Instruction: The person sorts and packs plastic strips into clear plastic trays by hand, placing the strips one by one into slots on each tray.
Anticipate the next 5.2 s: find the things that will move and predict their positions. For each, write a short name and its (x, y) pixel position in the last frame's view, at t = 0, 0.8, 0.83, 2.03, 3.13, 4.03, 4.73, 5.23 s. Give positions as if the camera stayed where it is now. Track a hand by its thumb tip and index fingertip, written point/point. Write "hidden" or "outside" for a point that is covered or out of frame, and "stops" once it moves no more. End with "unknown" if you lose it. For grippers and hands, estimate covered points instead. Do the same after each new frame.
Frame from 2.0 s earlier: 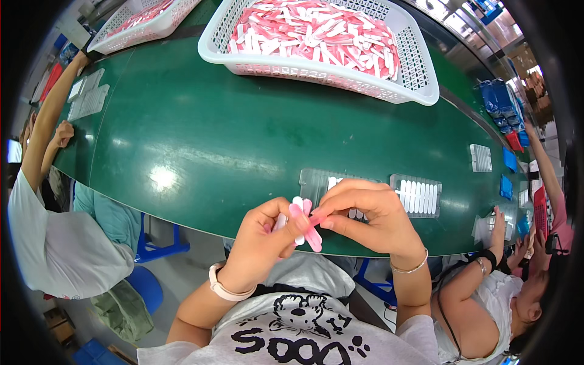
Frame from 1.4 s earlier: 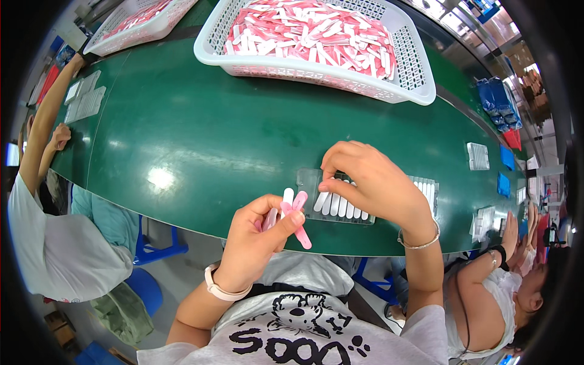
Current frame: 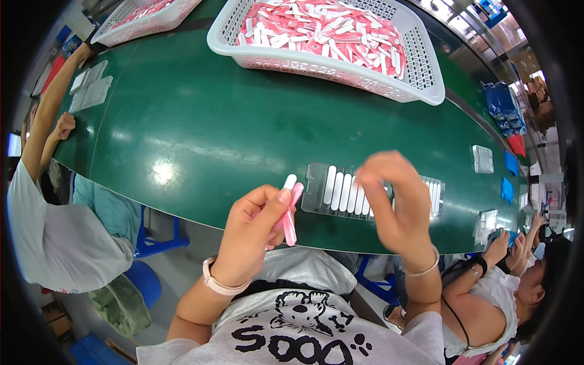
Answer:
bunch of pink and white strips: (289, 208) (282, 207) (282, 207) (282, 206) (275, 206) (269, 204) (242, 208) (230, 195)
clear tray of white strips: (342, 192) (342, 192) (342, 192) (342, 192) (354, 195) (347, 192) (416, 213) (416, 213)
left hand: (282, 192)/(285, 211) (279, 192)/(273, 213) (279, 192)/(273, 213) (282, 193)/(274, 211) (270, 192)/(272, 204) (264, 187)/(270, 200) (238, 188)/(247, 206) (228, 192)/(233, 205)
right hand: (359, 196)/(356, 197) (327, 192)/(327, 158) (328, 194)/(327, 160) (335, 183)/(333, 161) (374, 200)/(386, 177) (372, 197)/(371, 175) (394, 234)/(396, 202) (473, 218)/(481, 192)

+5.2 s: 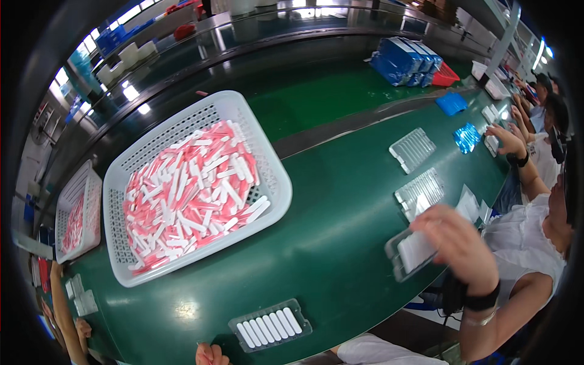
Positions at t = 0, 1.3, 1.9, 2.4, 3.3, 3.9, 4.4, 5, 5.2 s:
bunch of pink and white strips: (203, 352) (276, 352) (279, 350) (285, 351) (287, 347) (287, 348) (270, 348) (213, 349) (222, 356)
clear slotted plastic tray: (412, 150) (412, 150) (419, 153) (420, 140) (397, 136) (383, 156) (307, 233) (257, 329) (257, 329)
clear slotted plastic tray: (420, 193) (418, 185) (425, 142) (421, 134) (399, 131) (385, 141) (342, 234) (244, 336) (246, 316)
left hand: (200, 352)/(208, 357) (276, 342)/(276, 356) (280, 344)/(278, 356) (286, 344)/(283, 354) (289, 339)/(284, 352) (290, 342)/(291, 350) (267, 341)/(271, 347) (216, 347)/(214, 352) (227, 353)/(223, 357)
right hand: (434, 249)/(424, 224) (446, 197)/(430, 170) (445, 158)/(435, 127) (443, 142)/(432, 117) (403, 163)/(422, 132) (384, 144)/(385, 139) (345, 242)/(339, 232) (245, 330)/(251, 320) (248, 307)/(252, 305)

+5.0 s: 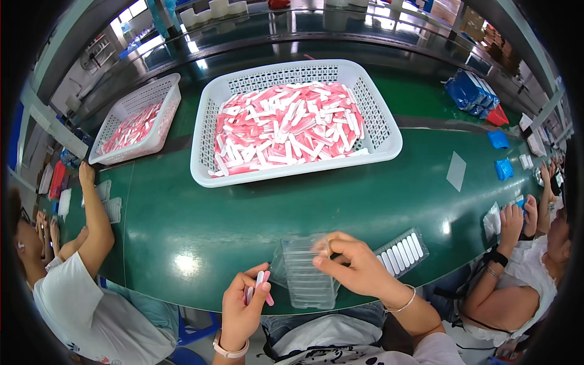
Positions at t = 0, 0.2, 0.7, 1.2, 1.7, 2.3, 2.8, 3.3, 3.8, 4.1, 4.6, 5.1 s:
bunch of pink and white strips: (259, 287) (266, 297) (249, 267) (235, 269) (273, 276) (292, 275) (358, 277) (340, 271) (323, 265) (322, 267) (346, 272) (332, 271)
clear tray of white strips: (399, 255) (399, 255) (399, 255) (403, 252) (427, 202) stops
clear slotted plastic tray: (290, 266) (290, 266) (290, 266) (290, 266) (290, 266) (356, 263) stops
clear slotted plastic tray: (309, 270) (323, 246) (319, 220) (308, 220) stops
pink and white plastic strip: hidden hidden hidden hidden hidden hidden (366, 291) (397, 274) (385, 253) (382, 257) stops
pink and white plastic strip: hidden hidden hidden hidden hidden hidden hidden hidden hidden hidden (368, 279) (376, 260)
left hand: (265, 284)/(259, 291) (273, 294)/(267, 298) (255, 266)/(248, 273) (248, 270)/(240, 275) (278, 270)/(270, 282) (290, 266)/(293, 282) (362, 273)/(355, 287) (345, 264)/(335, 277) (329, 260)/(319, 270) (329, 262)/(318, 273) (354, 268)/(348, 283) (341, 264)/(349, 269)
right hand: (316, 262)/(319, 255) (332, 235)/(328, 238) (335, 225)/(346, 217) (375, 301)/(371, 257) (405, 245)/(413, 201) (379, 278)/(366, 251) (372, 307)/(369, 305) (399, 270)/(394, 265) (388, 260)/(384, 245) (390, 263)/(381, 231) (378, 285)/(369, 279) (378, 257)/(378, 242)

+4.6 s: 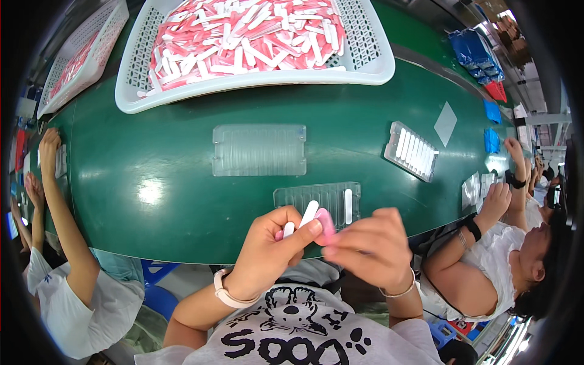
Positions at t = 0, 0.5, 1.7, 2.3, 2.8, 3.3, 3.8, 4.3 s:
bunch of pink and white strips: (303, 224) (286, 220) (291, 235) (281, 258) (269, 260) (242, 241) (265, 254) (261, 249)
pink and white plastic strip: (329, 237) (341, 207) stops
pink and white plastic strip: hidden (306, 219) (330, 209) stops
pink and white plastic strip: hidden hidden (308, 228) (325, 209) stops
pink and white plastic strip: hidden hidden hidden (304, 237) (310, 248) (308, 217) (305, 211) (305, 211)
left hand: (312, 219)/(305, 238) (296, 213)/(307, 217) (301, 235)/(313, 229) (289, 247)/(300, 216) (300, 253)/(309, 221) (203, 203)/(247, 186) (221, 208)/(274, 200) (288, 232)/(302, 240)
right hand: (341, 245)/(331, 239) (343, 204)/(346, 186) (322, 223)/(324, 212) (320, 246)/(333, 226) (321, 258)/(325, 236) (313, 247)/(317, 227) (310, 254)/(316, 227) (322, 277)/(315, 279)

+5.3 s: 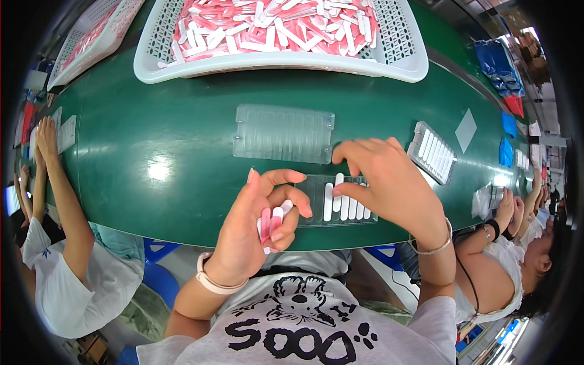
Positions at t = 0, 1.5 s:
bunch of pink and white strips: (273, 224) (254, 216)
left hand: (247, 166)/(300, 178) (196, 168)/(257, 156)
right hand: (346, 190)/(349, 171) (322, 238)/(326, 216)

